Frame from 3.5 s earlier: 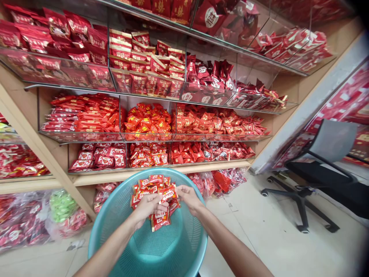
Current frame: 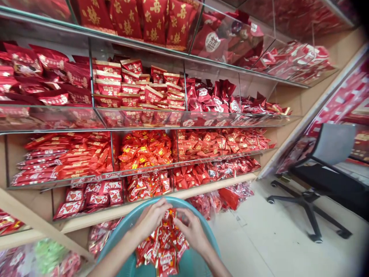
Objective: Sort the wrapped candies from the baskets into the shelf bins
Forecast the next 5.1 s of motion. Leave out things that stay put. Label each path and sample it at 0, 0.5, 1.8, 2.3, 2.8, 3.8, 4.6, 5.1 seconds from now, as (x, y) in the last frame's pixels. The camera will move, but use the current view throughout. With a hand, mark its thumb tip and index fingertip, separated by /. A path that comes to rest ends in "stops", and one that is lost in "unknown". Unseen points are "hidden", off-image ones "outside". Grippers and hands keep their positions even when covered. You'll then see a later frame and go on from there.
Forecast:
red wrapped candy with white label: (168, 215) (180, 217) hidden hidden hidden hidden hidden hidden
red wrapped candy with white label: hidden hidden hidden hidden hidden (178, 220) (178, 235) (181, 242)
right hand: (176, 220)/(174, 216) (186, 213)/(185, 220) (195, 234)/(192, 242) (190, 236)/(186, 241) (187, 232)/(183, 236) (184, 214)/(181, 219) (185, 221)/(182, 232) (185, 226)/(181, 239)

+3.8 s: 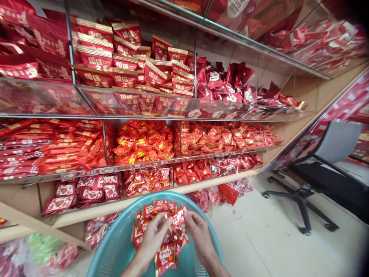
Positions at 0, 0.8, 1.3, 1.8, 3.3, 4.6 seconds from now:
red wrapped candy with white label: (178, 219) (178, 234) (180, 242) (179, 245) (183, 224) (181, 225)
left hand: (173, 217)/(172, 219) (172, 229)/(172, 235) (179, 234)/(176, 236) (178, 236)/(175, 234) (183, 221)/(179, 224) (181, 224)/(176, 223)
right hand: (185, 212)/(181, 217) (185, 220)/(181, 231) (185, 226)/(181, 238) (183, 228)/(181, 240) (191, 225)/(187, 220) (190, 229)/(184, 220)

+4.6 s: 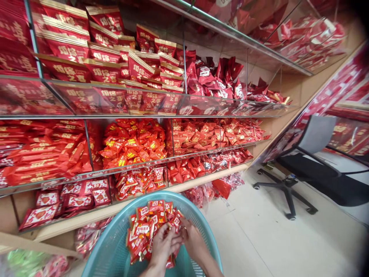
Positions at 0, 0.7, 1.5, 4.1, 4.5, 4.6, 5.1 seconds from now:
red wrapped candy with white label: hidden hidden hidden hidden (137, 190) (148, 205) (166, 230)
left hand: (176, 225)/(172, 223) (157, 177)/(161, 168) (159, 216)/(160, 220) (135, 177)/(138, 173) (139, 194)/(142, 180) (147, 210)/(149, 191) (160, 224)/(162, 216)
right hand: (186, 229)/(180, 219) (187, 226)/(183, 218) (174, 212)/(169, 217) unknown

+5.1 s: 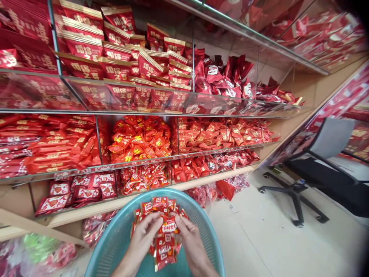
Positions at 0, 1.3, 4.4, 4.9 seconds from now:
red wrapped candy with white label: (168, 225) (164, 253) hidden hidden
left hand: (163, 219)/(165, 211) (167, 243)/(167, 248) (153, 174)/(153, 166) (154, 183)/(159, 172)
right hand: (178, 217)/(169, 214) (172, 250)/(166, 259) unknown

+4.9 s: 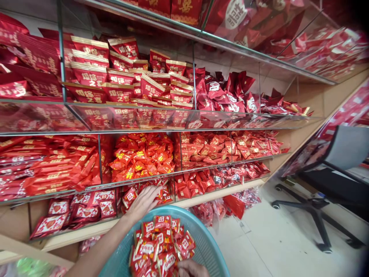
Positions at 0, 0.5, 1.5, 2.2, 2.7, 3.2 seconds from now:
red wrapped candy with white label: hidden (168, 210) (180, 238) (180, 255) outside outside
left hand: (157, 200)/(162, 187) (167, 219)/(171, 200) (179, 250)/(176, 259) (179, 269)/outside unknown

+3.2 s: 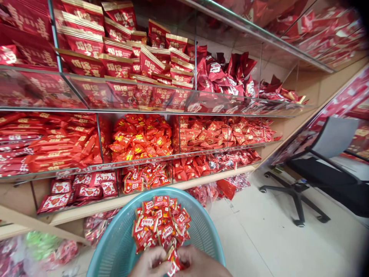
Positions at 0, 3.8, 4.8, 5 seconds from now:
red wrapped candy with white label: hidden hidden (171, 213) (171, 221)
left hand: (174, 259)/(166, 269) (141, 189)/(147, 181) (167, 208)/(166, 202) (172, 215)/(173, 213)
right hand: outside (182, 243)/(179, 237) (178, 210)/(172, 209) (174, 219)/(171, 217)

